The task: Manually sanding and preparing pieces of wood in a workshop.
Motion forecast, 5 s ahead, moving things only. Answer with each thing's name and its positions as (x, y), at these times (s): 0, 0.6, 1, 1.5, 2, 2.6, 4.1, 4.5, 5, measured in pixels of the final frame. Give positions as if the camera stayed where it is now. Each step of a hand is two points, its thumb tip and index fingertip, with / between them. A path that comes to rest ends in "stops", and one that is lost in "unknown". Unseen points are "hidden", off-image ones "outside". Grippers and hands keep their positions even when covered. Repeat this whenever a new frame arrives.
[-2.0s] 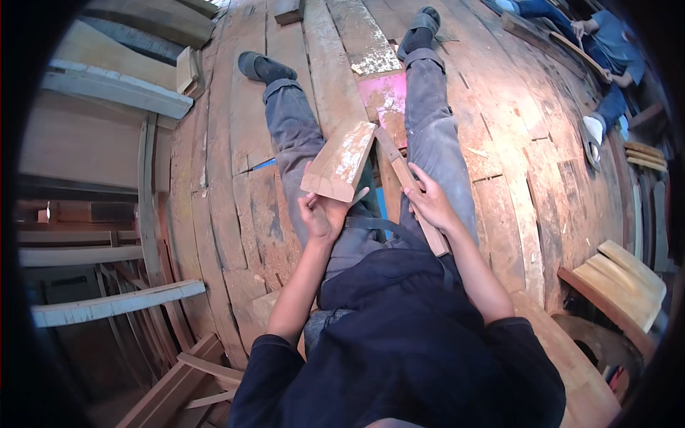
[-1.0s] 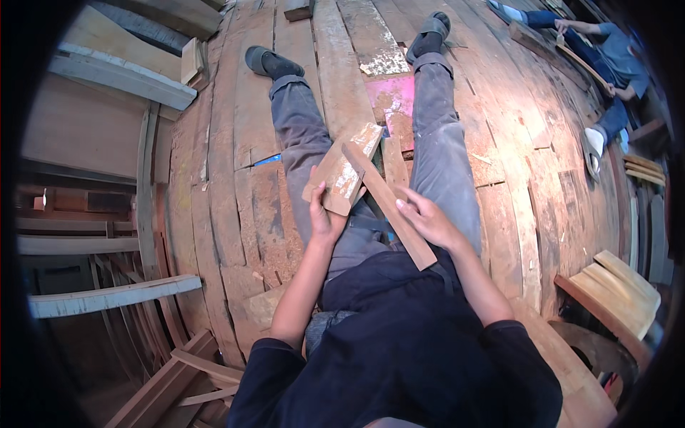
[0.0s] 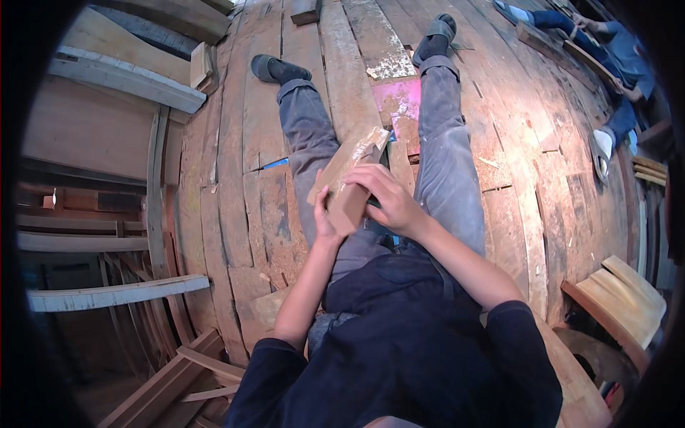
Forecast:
long narrow wooden sanding stick: (353, 201) (326, 211) (327, 242) (339, 224) (334, 236) (334, 240) (334, 254) (332, 237) (341, 224)
left hand: (323, 187)/(325, 169) (306, 195)/(323, 173) (300, 193)/(321, 167) (308, 190)/(324, 168) (303, 187)/(322, 166) stops
right hand: (360, 208)/(351, 182) (302, 251)/(291, 238) (319, 298)/(300, 286) (330, 280)/(314, 267) (326, 291)/(306, 275) (327, 289)/(308, 277) (330, 302)/(310, 291) (326, 292)/(304, 281) (319, 274)/(310, 260)

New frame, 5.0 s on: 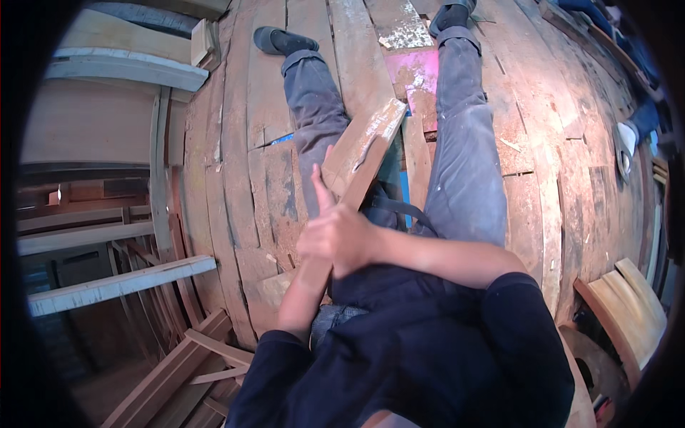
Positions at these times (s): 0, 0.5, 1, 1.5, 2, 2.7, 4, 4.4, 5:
long narrow wooden sanding stick: (346, 212) (331, 257) (350, 207) (331, 246) (349, 202) (361, 215) (391, 149) (459, 155) (485, 144)
left hand: (309, 163)/(330, 144) (305, 167)/(328, 147) (316, 162)/(337, 142) (306, 167)/(327, 146) (313, 165)/(334, 147) (314, 163)/(338, 143) (314, 162)/(335, 141) (315, 166)/(334, 143) (360, 169)/(351, 144)
right hand: (322, 266)/(311, 252) (337, 328)/(315, 322) (332, 278)/(314, 268) (328, 314)/(302, 303) (335, 266)/(318, 255) (331, 264)/(320, 247) (382, 185)/(362, 153) (471, 180)/(470, 163) (525, 198)/(512, 181)

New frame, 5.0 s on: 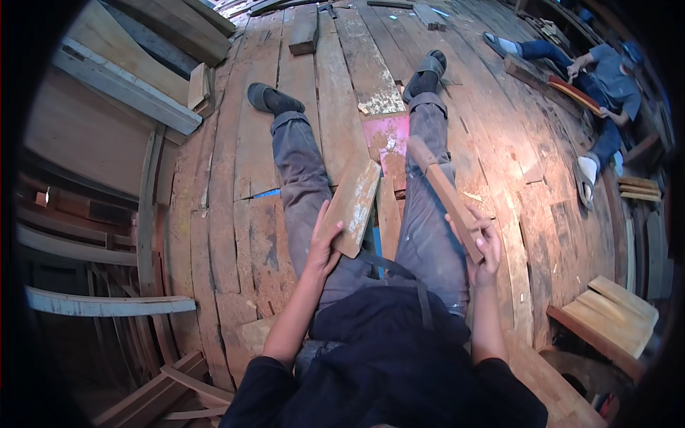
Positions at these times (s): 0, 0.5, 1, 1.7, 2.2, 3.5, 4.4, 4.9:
wide wooden board with white patches: (351, 205) (354, 194) (360, 205) (360, 169) (374, 199) stops
long narrow wooden sanding stick: (445, 197) (496, 186) (476, 187) (477, 183) (480, 184) (432, 227) (397, 211) (393, 205)
left hand: (340, 222)/(332, 202) (314, 212)/(318, 179) (300, 220)/(316, 184) (280, 181)/(297, 145) (298, 175)/(300, 154) (407, 196)/(412, 180) (313, 179)/(321, 175) (313, 183)/(319, 179)
right hand: (482, 236)/(470, 225) (507, 232)/(516, 204) (491, 233)/(498, 203) (493, 230)/(501, 200) (497, 232)/(508, 200) (464, 268)/(461, 244) (432, 236)/(421, 220) (431, 237)/(420, 218)

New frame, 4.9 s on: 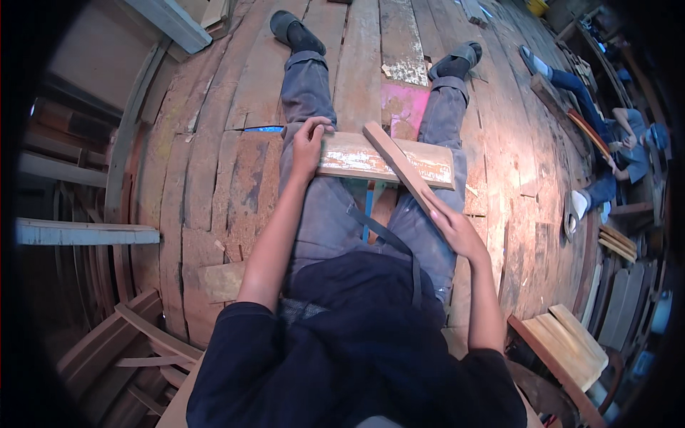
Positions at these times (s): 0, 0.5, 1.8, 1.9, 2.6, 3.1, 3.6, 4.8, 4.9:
long narrow wooden sanding stick: (405, 171) (424, 199) (433, 203) (436, 206) (432, 208) (392, 182) (391, 181) (424, 194) (407, 179)
right hand: (435, 214)/(427, 192) (446, 254)/(445, 220) (455, 228)/(475, 203) (464, 228)/(483, 210) (457, 231)/(472, 215) (421, 204)/(436, 186) (415, 203)/(428, 191) (453, 211)/(474, 224) (435, 193)/(451, 209)

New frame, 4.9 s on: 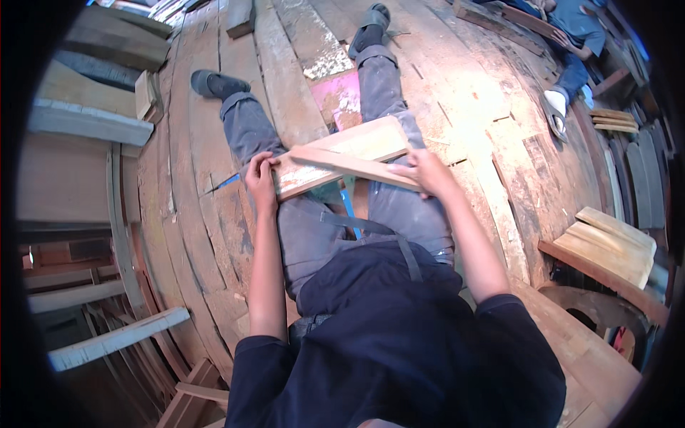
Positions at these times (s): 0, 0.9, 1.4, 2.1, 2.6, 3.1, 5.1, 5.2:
wide wooden board with white patches: (338, 156) (337, 158) (337, 158) (336, 159) (339, 157) (339, 158) (210, 196) (210, 196)
long narrow wooden sanding stick: (358, 168) (348, 170) (378, 162) (385, 167) (416, 172) (355, 174) (390, 157) (398, 158)
left hand: (266, 159)/(271, 154) (264, 164)/(269, 159) (264, 165)/(269, 160) (262, 164)/(267, 159) (264, 162)/(269, 157) (265, 162)/(271, 157) (214, 407)/outside (204, 381)/outside
right hand: (389, 167)/(414, 173) (373, 177)/(398, 183) (405, 165)/(431, 171) (416, 172)/(442, 170) (446, 176)/(472, 174) (386, 177)/(417, 167) (422, 164)/(441, 162) (433, 166)/(450, 165)

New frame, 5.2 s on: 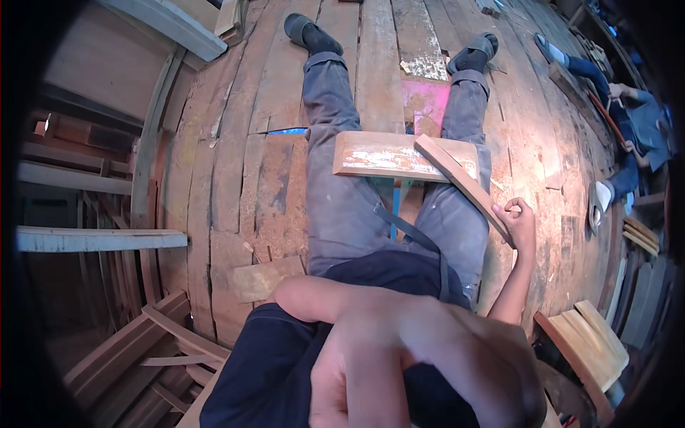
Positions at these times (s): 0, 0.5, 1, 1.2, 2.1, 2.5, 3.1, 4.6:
wide wooden board with white patches: (405, 157) (405, 157) (405, 157) (405, 157) (405, 157) (416, 157) (412, 131) (392, 128)
long narrow wooden sanding stick: (467, 185) (463, 185) (465, 183) (463, 186) (478, 196) (458, 188) (520, 184) (477, 157)
left hand: (298, 371)/outside (313, 362)/outside outside outside outside (417, 169)/(423, 130) (382, 157)/(393, 102) (383, 179)/(377, 130)
right hand: (494, 207)/(507, 213) (488, 208)/(498, 215) (489, 208)/(497, 216) (486, 207)/(495, 216) (507, 214)/(517, 215) (482, 204)/(495, 209) (533, 222)/(531, 225) (476, 176)/(469, 173)

